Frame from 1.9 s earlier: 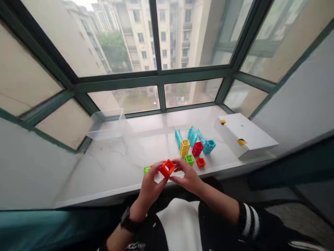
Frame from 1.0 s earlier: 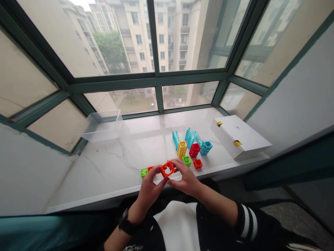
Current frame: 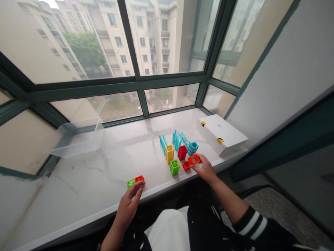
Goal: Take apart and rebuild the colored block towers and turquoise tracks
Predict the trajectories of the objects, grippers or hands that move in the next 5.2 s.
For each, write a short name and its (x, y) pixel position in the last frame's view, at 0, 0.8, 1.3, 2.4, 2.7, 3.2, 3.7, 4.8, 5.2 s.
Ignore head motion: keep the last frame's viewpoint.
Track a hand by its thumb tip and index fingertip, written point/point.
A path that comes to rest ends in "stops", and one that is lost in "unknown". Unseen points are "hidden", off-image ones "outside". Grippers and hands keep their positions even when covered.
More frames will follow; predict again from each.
orange block: (195, 160) (189, 163) (188, 163) (187, 163) stops
orange block: (139, 180) (139, 180) (139, 180) (139, 180) (139, 180) (139, 180) (139, 180) (140, 182) (146, 176)
green block: (131, 183) (131, 183) (131, 183) (131, 183) (131, 183) (131, 183) (131, 183) (134, 185) (138, 182)
left hand: (142, 188)/(144, 183) (139, 188)/(141, 184) (140, 189)/(142, 186) (139, 191)/(140, 186) (137, 191)/(138, 187) (136, 193)/(138, 188) (135, 194)/(137, 189) (131, 190)/(136, 179) (140, 185)/(141, 174)
right hand: (191, 164)/(193, 155) (186, 168)/(188, 159) (186, 169)/(187, 159) (185, 168)/(187, 159) (184, 168)/(187, 159) (184, 168)/(187, 158) (184, 169)/(187, 158) (163, 173)/(157, 170) (155, 183)/(152, 167)

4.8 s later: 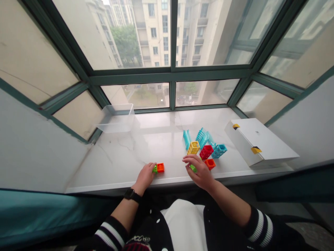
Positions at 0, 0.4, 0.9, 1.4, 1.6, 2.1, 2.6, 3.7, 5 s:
orange block: (160, 167) (170, 164) (174, 168) (189, 156) (189, 158) (189, 162) (184, 163) (183, 168) (216, 161)
green block: (155, 169) (162, 167) (164, 171) (152, 165) (157, 164) (166, 165) stops
left hand: (152, 172)/(157, 164) (163, 170)/(165, 160) (166, 174)/(167, 164) (149, 164)/(150, 157) (156, 164)/(156, 160) (165, 169)/(166, 160) (176, 171)/(177, 159) (184, 176)/(182, 167) (185, 172)/(185, 166)
right hand: (188, 166)/(183, 162) (178, 173)/(176, 157) (177, 173)/(177, 164) (194, 156)/(189, 155) (193, 158)/(189, 155) (193, 162)/(190, 159) (189, 166)/(184, 160) (184, 175)/(183, 162) (213, 167)/(218, 154)

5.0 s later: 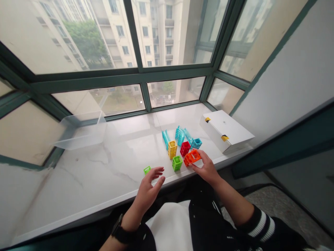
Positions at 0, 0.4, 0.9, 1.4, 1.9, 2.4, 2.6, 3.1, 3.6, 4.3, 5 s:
left hand: (164, 176)/(164, 169) (168, 176)/(169, 171) (163, 177)/(164, 173) (161, 177)/(162, 174) (161, 177)/(162, 174) (160, 177)/(161, 174) (161, 178)/(161, 175) (160, 178)/(161, 175) (161, 178)/(162, 176) (159, 179)/(160, 176) (156, 179)/(157, 177)

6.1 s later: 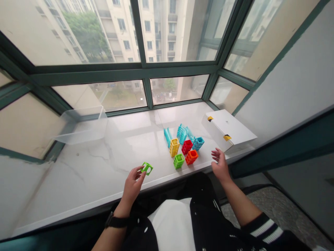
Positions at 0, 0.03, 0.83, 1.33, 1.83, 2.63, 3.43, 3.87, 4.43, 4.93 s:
green block: (147, 169) (147, 168) (157, 174) (159, 173) (162, 175) (173, 168) (181, 156) stops
left hand: (146, 172)/(144, 168) (145, 172)/(144, 168) (149, 171)/(155, 169) (154, 174)/(158, 172) (156, 175)/(161, 171) (165, 172)/(166, 166) (178, 164)/(178, 157) (178, 165)/(178, 156) (174, 166)/(173, 156) (143, 174)/(143, 169)
right hand: (211, 161)/(214, 149) (213, 160)/(218, 147) (162, 180)/(159, 165) (164, 179)/(159, 166) (165, 182)/(161, 167) (178, 172)/(173, 161) (186, 159)/(182, 150) (183, 159)/(179, 151) (184, 159)/(179, 150) (183, 159)/(180, 146)

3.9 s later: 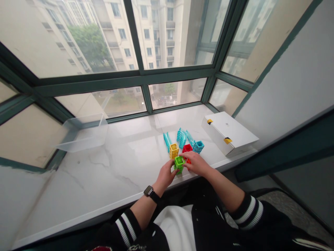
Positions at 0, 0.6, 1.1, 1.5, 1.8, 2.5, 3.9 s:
left hand: (178, 170)/(178, 162) (174, 172)/(173, 162) (143, 180)/(143, 175) stops
right hand: (183, 164)/(179, 156) (184, 164)/(178, 156) (183, 164)/(179, 151) (174, 182)/(167, 181) (161, 190)/(154, 182) (162, 182)/(157, 174) (166, 178)/(157, 172)

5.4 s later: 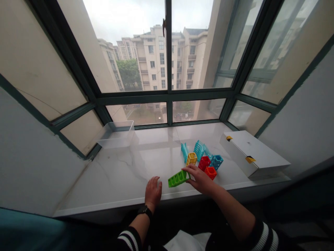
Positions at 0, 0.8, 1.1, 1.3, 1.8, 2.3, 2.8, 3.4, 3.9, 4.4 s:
orange block: (210, 174) (210, 174) (210, 174) (210, 174) (210, 174) (210, 174) (210, 174) (209, 175) (208, 176) (190, 183)
orange block: (211, 172) (211, 172) (211, 172) (211, 172) (211, 172) (211, 172) (211, 172) (211, 172) (210, 172) (198, 179)
orange block: (207, 179) (207, 179) (207, 179) (207, 179) (207, 179) (207, 179) (207, 179) (206, 180) (206, 180) (181, 188)
green block: (185, 175) (179, 178) (179, 176) (178, 175) (177, 182) (173, 173) (173, 175) (177, 175) stops
green block: (181, 178) (174, 178) (173, 180) (170, 178) (170, 171) (168, 168) (162, 165) stops
green block: (176, 181) (167, 179) (168, 180) (167, 179) (164, 172) (162, 177) (161, 177) (159, 178) stops
green block: (171, 183) (163, 179) hidden hidden hidden hidden hidden hidden hidden (145, 182)
left hand: (160, 183)/(160, 178) (166, 182)/(167, 174) (167, 184)/(168, 176) (168, 181)/(167, 173) (168, 173)/(168, 165) (161, 179)/(161, 172) (160, 179)/(161, 170) (158, 180)/(153, 170) (159, 181)/(157, 176) (181, 191)/(177, 174)
right hand: (187, 181)/(181, 170) (177, 183)/(175, 175) (175, 184)/(170, 175) (176, 182)/(171, 175) (177, 183)/(174, 174) (174, 177)/(172, 169) (174, 179)/(172, 168) (196, 171)/(194, 162) (209, 176)/(208, 167) (197, 184)/(195, 174)

